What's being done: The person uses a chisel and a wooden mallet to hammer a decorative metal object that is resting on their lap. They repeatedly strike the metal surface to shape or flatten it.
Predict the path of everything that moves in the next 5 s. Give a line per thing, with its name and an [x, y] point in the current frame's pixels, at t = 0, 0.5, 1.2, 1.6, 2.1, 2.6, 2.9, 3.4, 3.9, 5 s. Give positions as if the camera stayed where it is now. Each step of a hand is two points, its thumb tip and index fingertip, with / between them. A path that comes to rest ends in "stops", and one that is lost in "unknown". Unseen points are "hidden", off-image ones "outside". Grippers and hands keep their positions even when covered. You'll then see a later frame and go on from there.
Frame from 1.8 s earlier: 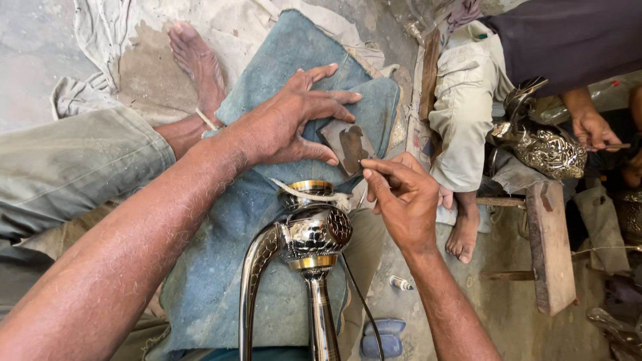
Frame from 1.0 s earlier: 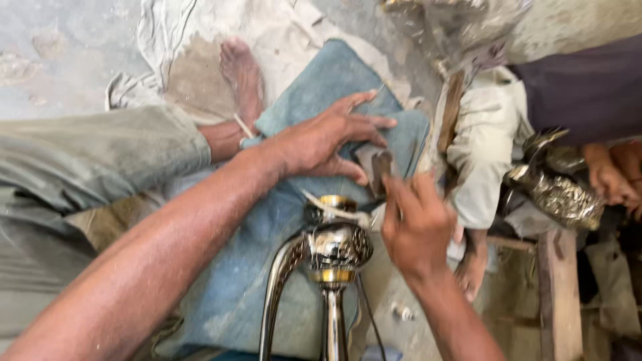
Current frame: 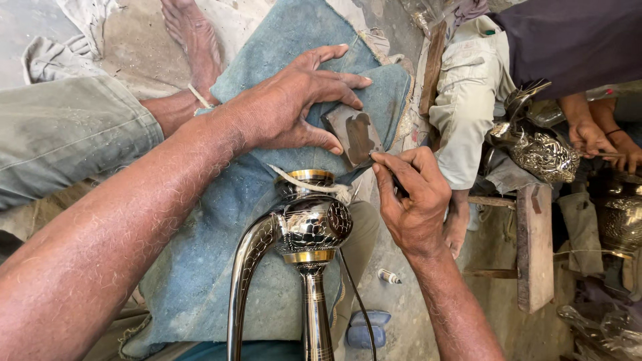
dark metal chisel: [395, 182] hidden hidden [366, 220] [359, 219] hidden hidden hidden hidden hidden
flat gray sharpening stone: [355, 135] [353, 136] [356, 141] [356, 141] [356, 141] [330, 125] [406, 181] hidden hidden hidden
left hand: [333, 156]/[361, 106] [339, 158]/[365, 106] [372, 242]/[376, 99] [374, 136]/[422, 28] [363, 161]/[377, 57] outside outside outside outside [217, 260]/[221, 251]
right hand: [377, 166]/[377, 151] [372, 141]/[368, 127] [374, 166]/[380, 148] [354, 204]/[363, 189] [348, 194]/[355, 182] [310, 147]/[348, 121] [390, 173]/[401, 189] [394, 232]/[386, 240] outside [300, 209]/[294, 197]

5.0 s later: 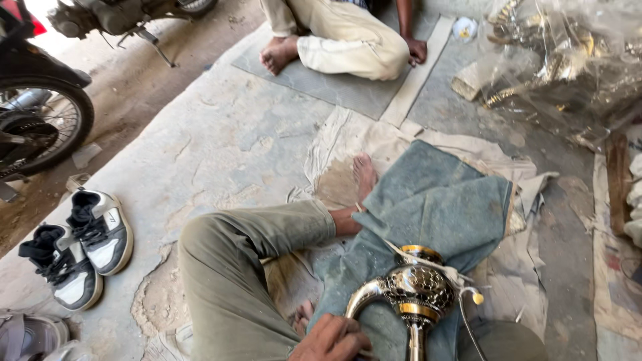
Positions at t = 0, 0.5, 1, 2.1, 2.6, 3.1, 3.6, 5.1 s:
engraved metal ewer: [418, 293] [416, 315] stops
dark metal chisel: hidden hidden [361, 306] [455, 254] [455, 247] [453, 242] [454, 240] [474, 250]
wooden stick mallet: hidden hidden hidden outside [601, 269] [621, 219] outside [617, 233]
left hand: [355, 353]/[359, 343] [343, 306]/[344, 293] [347, 291]/[347, 274] [446, 285]/[460, 258] [451, 275]/[456, 238] [451, 275]/[454, 240] [451, 274]/[449, 243] [462, 278]/[474, 244]

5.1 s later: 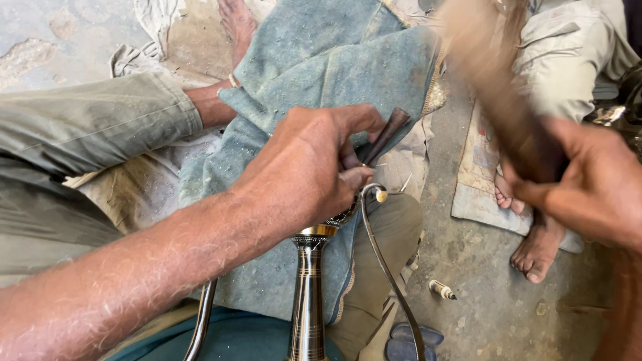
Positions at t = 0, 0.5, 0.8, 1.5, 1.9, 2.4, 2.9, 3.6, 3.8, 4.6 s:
dark metal chisel: [383, 138] [389, 141] [385, 138] [391, 145] [389, 146] [395, 151] [395, 155] [396, 158] [398, 161] [402, 170]
wooden stick mallet: [507, 105] [487, 134] [524, 101] [526, 119] [549, 127] [479, 138] [519, 129] [566, 162] [556, 158] [500, 183]
left hand: [367, 173]/[383, 131] [369, 174]/[387, 136] [371, 171]/[390, 129] [369, 178]/[395, 136] [368, 177]/[390, 139] [365, 182]/[393, 143] [362, 184]/[396, 142] [373, 185]/[404, 137] [368, 194]/[393, 148] [364, 200]/[395, 157]
right hand: [504, 192]/[498, 159] [510, 193]/[506, 161] [512, 193]/[510, 157] [514, 208]/[505, 176] [506, 207]/[505, 166] [494, 203]/[498, 174] [504, 209]/[508, 169] [501, 229]/[513, 192] [499, 230]/[514, 201] [498, 245]/[504, 209]

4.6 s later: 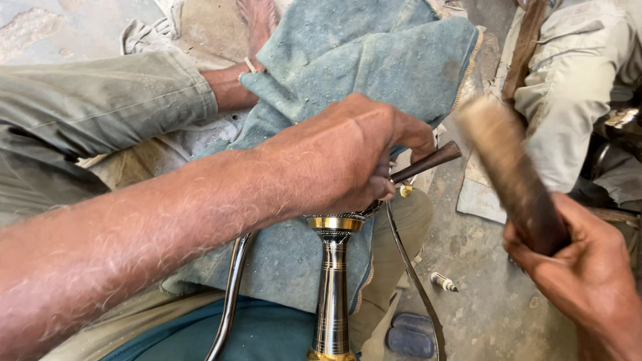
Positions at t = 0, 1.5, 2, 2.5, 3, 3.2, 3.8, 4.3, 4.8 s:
dark metal chisel: [423, 164] [435, 176] [432, 182] [437, 186] [434, 188] [433, 189] [429, 192] stops
wooden stick mallet: [514, 180] [524, 209] [538, 205] [583, 244] [585, 236] [587, 249] [570, 229] [572, 248] [586, 275]
left hand: [383, 193]/[417, 151] [392, 201]/[439, 160] [398, 205]/[448, 168] [392, 205]/[449, 174] [388, 207]/[441, 181] [382, 204]/[434, 186] [388, 212]/[440, 195] [390, 207]/[445, 199] [384, 203]/[437, 192]
right hand: [507, 241]/[516, 206] [494, 265]/[507, 241] [506, 258]/[516, 234] [497, 261]/[524, 242] [495, 271]/[513, 253] [498, 266]/[522, 252] [493, 267]/[511, 256] [489, 266]/[509, 255] [495, 269]/[514, 263]

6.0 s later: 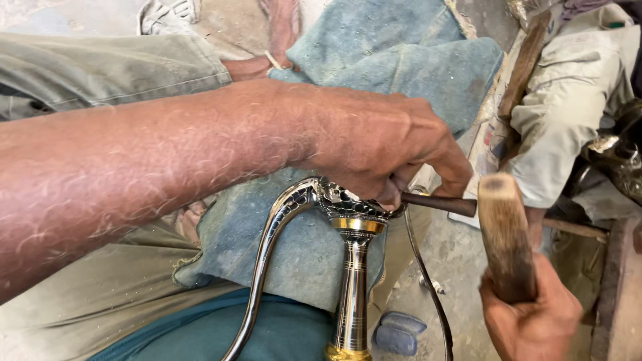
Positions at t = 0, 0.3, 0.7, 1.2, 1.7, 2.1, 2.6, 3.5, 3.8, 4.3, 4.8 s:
engraved metal ewer: [356, 206] [356, 206] [356, 206] [356, 206] [356, 206] [356, 206] [356, 206] [356, 206] [356, 206] [317, 174] [342, 197]
dark metal chisel: [436, 203] [430, 202] [429, 200] [429, 196] [425, 190] [429, 186] [417, 125] [394, 127] [395, 120] [408, 148] [420, 173]
wooden stick mallet: [507, 241] [561, 256] [503, 243] [548, 240] [579, 269] [573, 297] [497, 241] [614, 111] [504, 118] [355, 262] [359, 253]
left hand: [392, 200]/[444, 200] [384, 206]/[439, 203] [380, 199]/[444, 200] [385, 195]/[441, 193] [381, 194]/[442, 189] [386, 190]/[455, 182] [404, 160]/[425, 115] [388, 161]/[379, 137] [402, 156]/[400, 128] [346, 347]/[356, 334] [406, 182]/[412, 171]
right hand: [484, 274]/[500, 266] [487, 264]/[510, 258] [480, 280]/[502, 267] [491, 266]/[509, 260] [500, 261]/[523, 260] [512, 261]/[555, 264] [450, 250]/[465, 237] [542, 106]/[559, 105] [516, 195]/[530, 153] [341, 298]/[369, 260] [341, 285]/[353, 264]

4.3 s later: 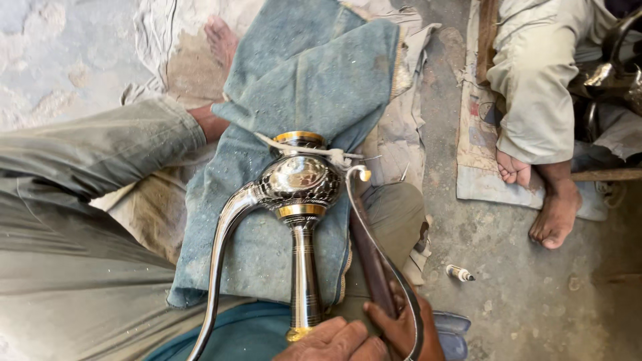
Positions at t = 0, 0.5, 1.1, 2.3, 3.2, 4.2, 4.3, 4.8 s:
dark metal chisel: [346, 134] [367, 155] [365, 174] [369, 180] [372, 185] [374, 178] [376, 180] [375, 187]
wooden stick mallet: [373, 266] [379, 257] [439, 228] [426, 241] [433, 239] [442, 220] [486, 250] [355, 287]
left hand: [368, 351]/[377, 336] [354, 166]/[362, 155] [340, 188]/[365, 167] [350, 196]/[372, 182] [345, 197]/[375, 185] [348, 199]/[380, 182] [354, 200]/[388, 180] [348, 342]/[344, 324]
right hand: [366, 305]/[388, 261] [366, 293]/[376, 270] [375, 267]/[393, 242] [386, 276]/[400, 253] [389, 276]/[403, 246] [413, 260]/[426, 235] [432, 252]/[455, 232] [369, 313]/[380, 280]

